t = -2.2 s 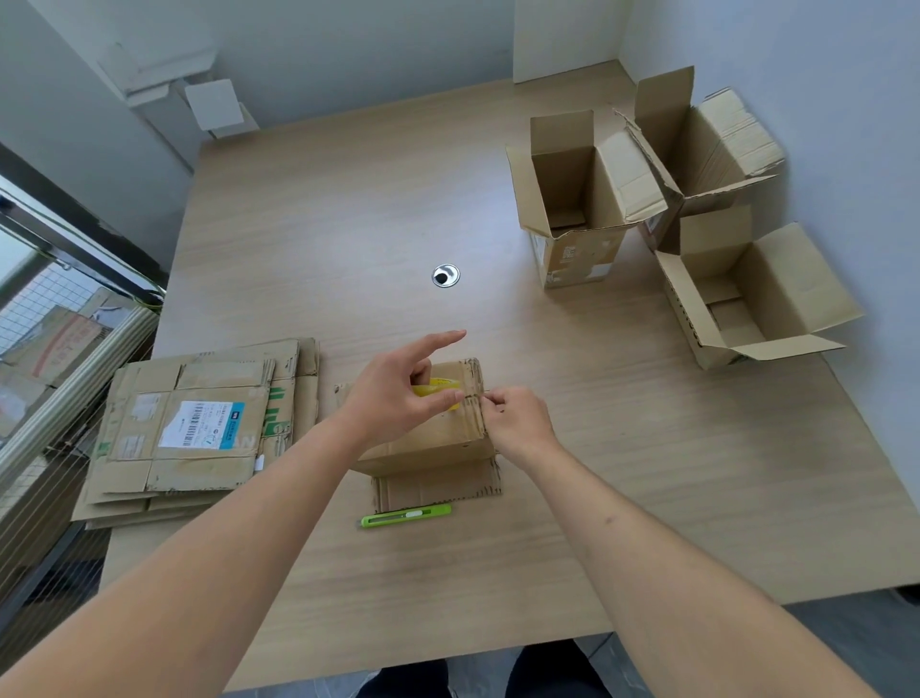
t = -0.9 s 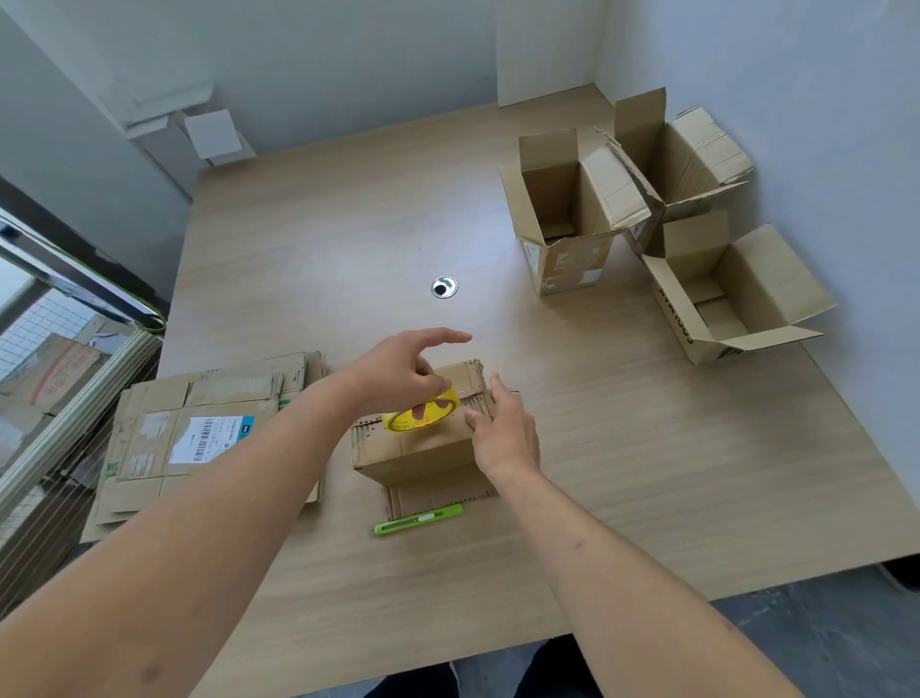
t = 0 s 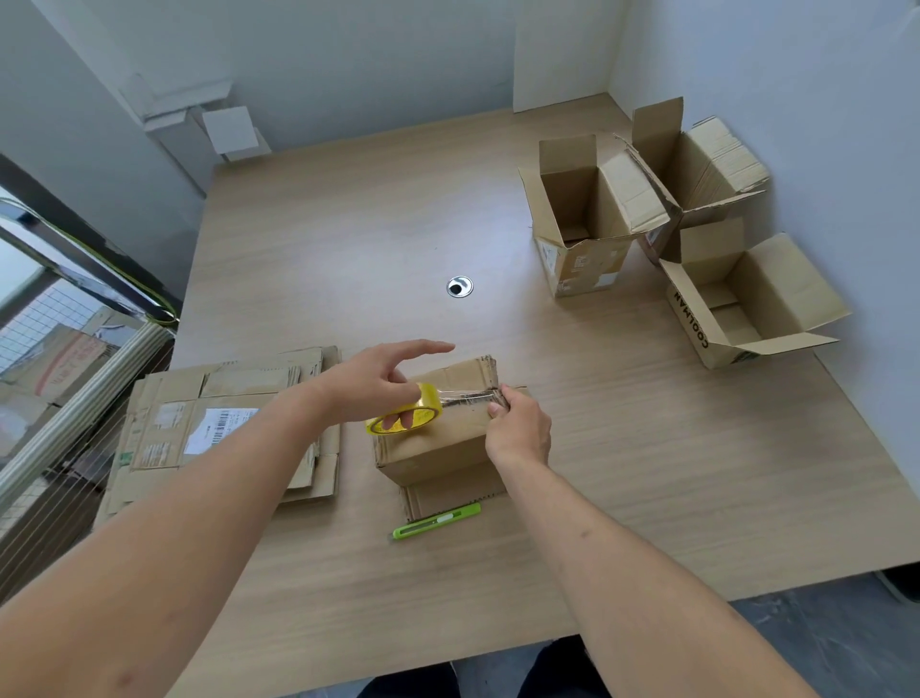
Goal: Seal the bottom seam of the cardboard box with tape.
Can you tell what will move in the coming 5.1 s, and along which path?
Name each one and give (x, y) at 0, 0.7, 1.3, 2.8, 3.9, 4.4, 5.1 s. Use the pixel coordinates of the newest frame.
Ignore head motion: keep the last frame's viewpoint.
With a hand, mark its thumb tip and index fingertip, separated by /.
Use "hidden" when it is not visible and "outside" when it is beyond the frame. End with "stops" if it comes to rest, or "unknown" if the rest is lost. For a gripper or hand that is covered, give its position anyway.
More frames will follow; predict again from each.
small brown cardboard box: (443, 436) (445, 434) (447, 432) (447, 432) (510, 410) (512, 401) (510, 400)
yellow roll of clear tape: (405, 412) (408, 408) (382, 421) (338, 450) (417, 433) (418, 428) (409, 448)
left hand: (415, 389)/(456, 346) (436, 382)/(444, 344) (400, 388)/(419, 347) (370, 412)/(372, 378) (439, 407)/(442, 377) (427, 414)/(434, 369) (419, 424)/(424, 395)
right hand: (503, 404)/(502, 384) (498, 401)/(499, 390) (503, 404)/(496, 392) (506, 401)/(506, 387) (470, 392)/(536, 361) (458, 388)/(540, 351) (458, 385)/(539, 351)

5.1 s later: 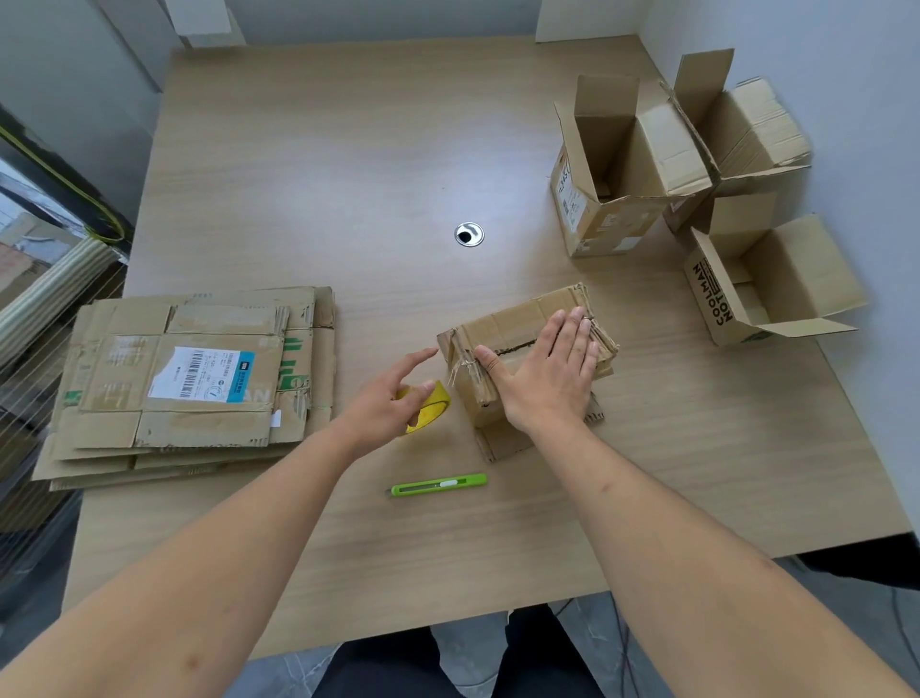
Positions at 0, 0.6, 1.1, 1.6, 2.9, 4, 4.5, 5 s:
yellow roll of clear tape: (420, 407) (419, 401) (417, 402) (418, 409) (415, 394) (399, 391) (405, 399) (405, 400)
green utility knife: (438, 485) (438, 485) (427, 488) (497, 466) (464, 407) (463, 460) (451, 486) (471, 483)
left hand: (432, 382)/(439, 351) (429, 380)/(427, 385) (424, 380)/(421, 386) (424, 386)/(423, 391) (432, 383)/(430, 390) (418, 390)/(417, 394) (423, 392)/(422, 399) (425, 397)/(424, 402)
right hand: (483, 344)/(569, 314) (464, 394)/(462, 401) (443, 501)/(445, 475) (511, 482)/(516, 505) (467, 415)/(473, 455) (473, 476)/(482, 469) (465, 464)/(469, 459) (460, 380)/(470, 358)

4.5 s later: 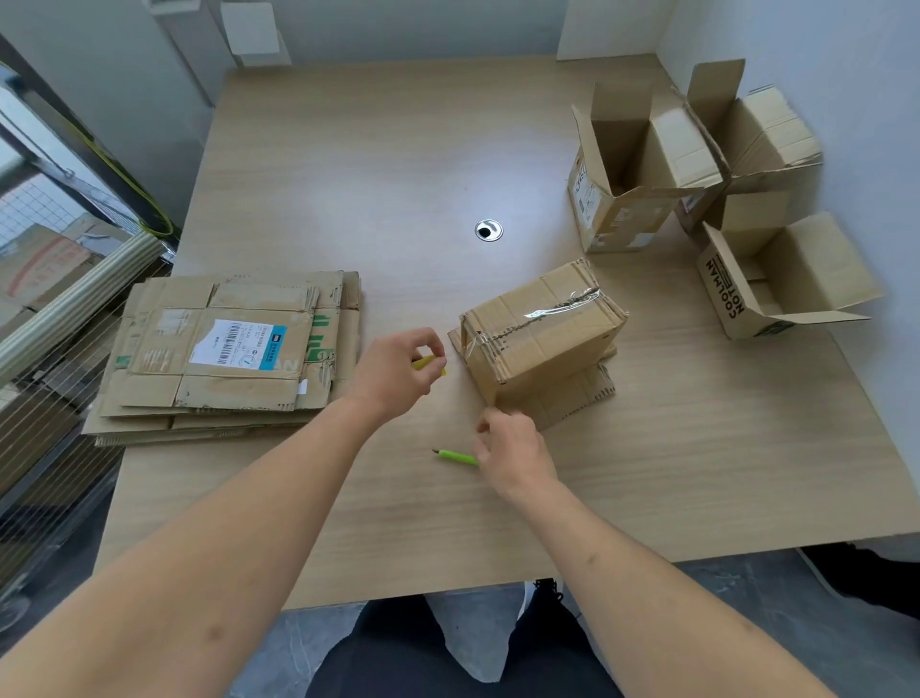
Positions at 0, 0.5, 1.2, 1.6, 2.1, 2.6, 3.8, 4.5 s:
small brown cardboard box: (539, 340) (542, 333) (495, 304) (500, 299) stops
yellow roll of clear tape: (424, 364) (424, 366) (400, 330) (431, 319) (457, 310) (427, 334) (443, 337) (446, 338)
green utility knife: (464, 459) (484, 458) stops
left hand: (441, 359)/(440, 364) (442, 365)/(442, 367) (421, 325)/(417, 329) (454, 310)/(448, 313) (472, 321)/(493, 273) (459, 334)/(476, 300) (461, 338)/(478, 308) (467, 342)/(482, 310)
right hand: (478, 433)/(482, 430) (476, 350)/(486, 331) (513, 352)/(472, 322) (481, 322)/(475, 304) (504, 298)/(508, 295) (543, 335)/(549, 334) (543, 350)/(552, 343) (545, 353)/(552, 342)

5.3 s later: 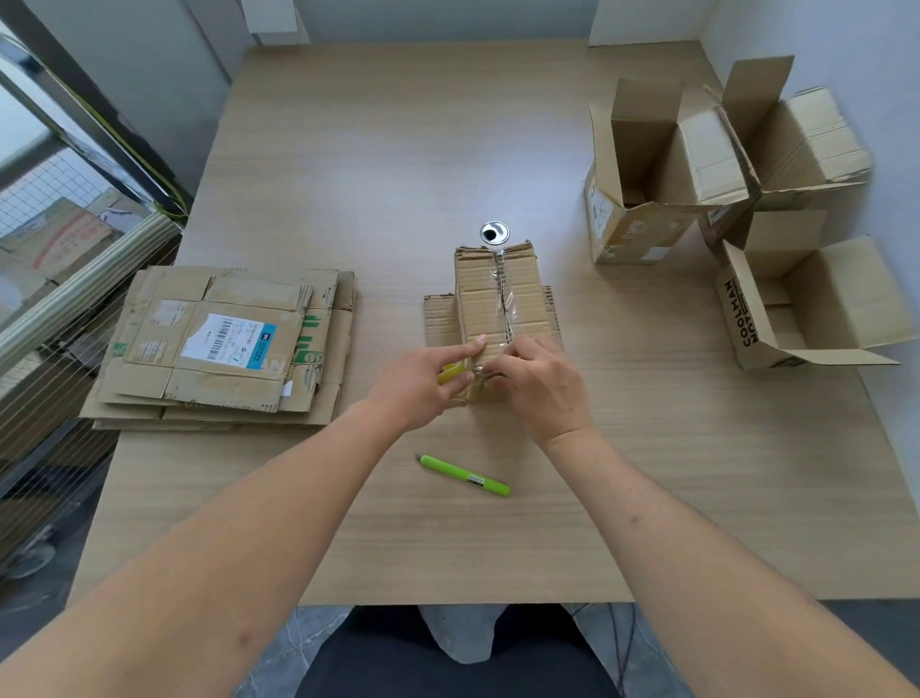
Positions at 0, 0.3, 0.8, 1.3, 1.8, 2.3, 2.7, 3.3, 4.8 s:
yellow roll of clear tape: (451, 373) (445, 376) (423, 366) (428, 369) (423, 374) (422, 374) (426, 371) stops
green utility knife: (464, 475) (464, 475) (464, 475) (464, 475) (452, 470) (490, 437) (476, 402) (469, 405) (482, 461)
left hand: (475, 372)/(485, 338) (464, 380)/(475, 326) (450, 370)/(437, 365) (437, 360)/(439, 364) (434, 363)/(434, 369) (441, 364)/(431, 371) (445, 363)/(435, 371) (448, 365)/(438, 372) (446, 374)/(436, 370)
right hand: (489, 380)/(491, 375) (501, 362)/(503, 374) (504, 364)/(501, 372) (478, 379)/(491, 369) (445, 485)/(466, 458) (486, 456)/(494, 440) (470, 420)/(477, 404) (467, 422)/(477, 406) (474, 368)/(487, 352)

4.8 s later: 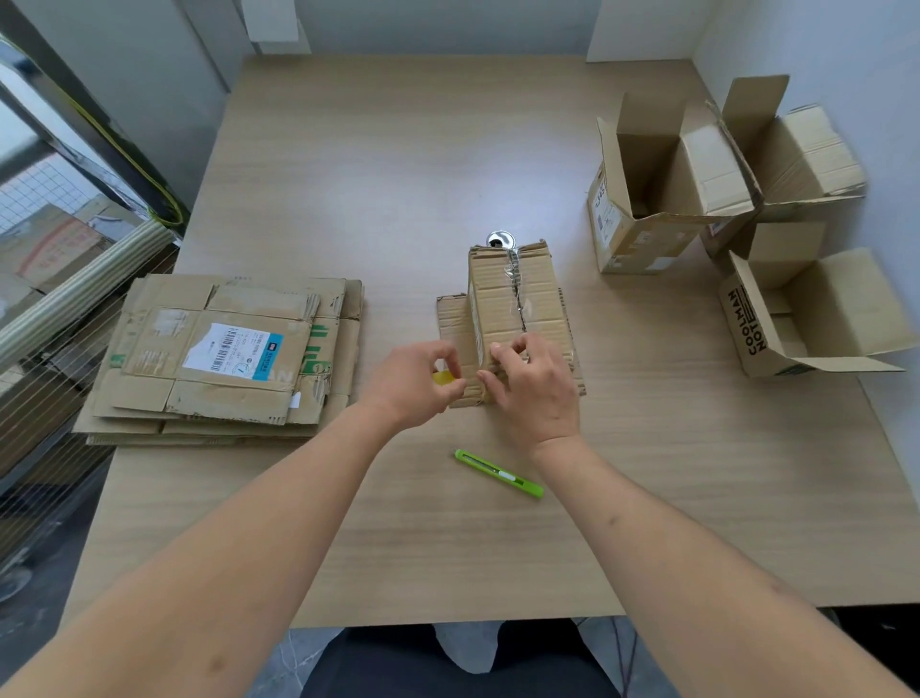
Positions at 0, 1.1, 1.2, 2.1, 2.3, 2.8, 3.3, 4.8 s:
small brown cardboard box: (515, 319) (503, 328) (502, 329) (493, 324) stops
yellow roll of clear tape: (441, 376) (387, 331) (379, 326) (430, 339) (437, 343) (447, 364) (400, 347) (424, 342)
left hand: (464, 384)/(454, 380) (393, 314)/(404, 313) (385, 310)/(394, 310) (429, 331)/(444, 331) (441, 337)/(456, 337) (461, 361)/(481, 308) (433, 343)/(446, 300) (446, 344)/(455, 310)
right hand: (491, 377)/(504, 361) (422, 337)/(489, 307) (425, 333)/(484, 309) (449, 339)/(459, 324) (458, 340)/(467, 336) (500, 340)/(510, 347) (547, 356)/(555, 364) (534, 368)/(535, 359)

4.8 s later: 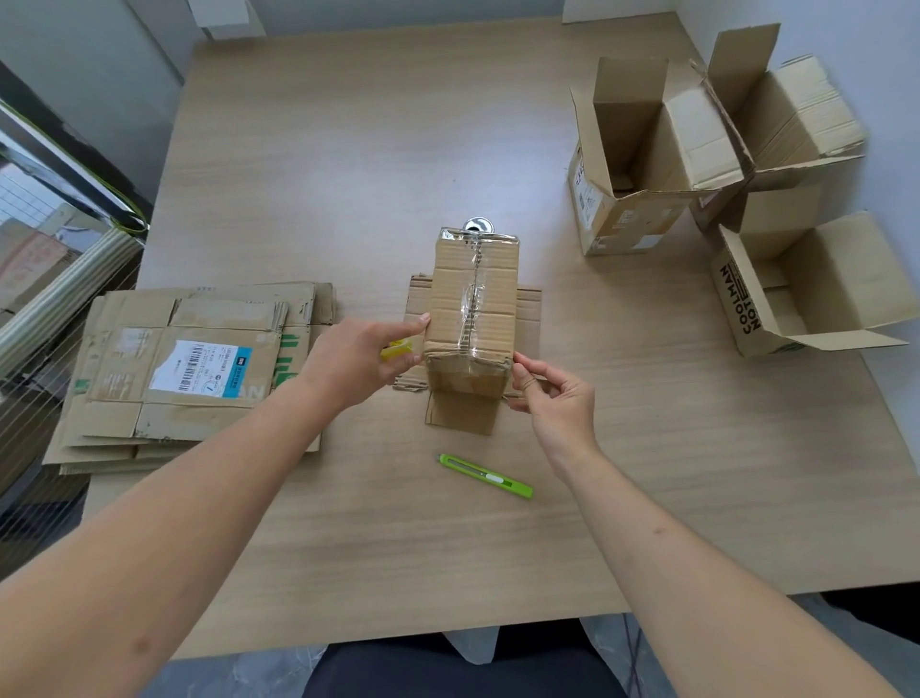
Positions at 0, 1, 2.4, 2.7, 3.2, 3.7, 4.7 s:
small brown cardboard box: (470, 319) (499, 338) (499, 332) (504, 340) stops
yellow roll of clear tape: (395, 350) (439, 380) (412, 385) (413, 387) (414, 396) (413, 398) (407, 397)
green utility knife: (486, 476) (486, 476) (486, 476) (462, 471) (488, 440) (463, 407) (465, 454)
left hand: (420, 350)/(426, 312) (461, 373)/(463, 332) (424, 372)/(426, 378) (432, 375)/(426, 382) (430, 380)/(427, 388) (431, 385)/(429, 392) (437, 392)/(429, 395)
right hand: (515, 369)/(515, 358) (502, 363)/(508, 375) (466, 379)/(483, 378) (457, 465)/(470, 447) (498, 460)/(494, 466) (468, 421)/(471, 456) (495, 482)/(478, 454)

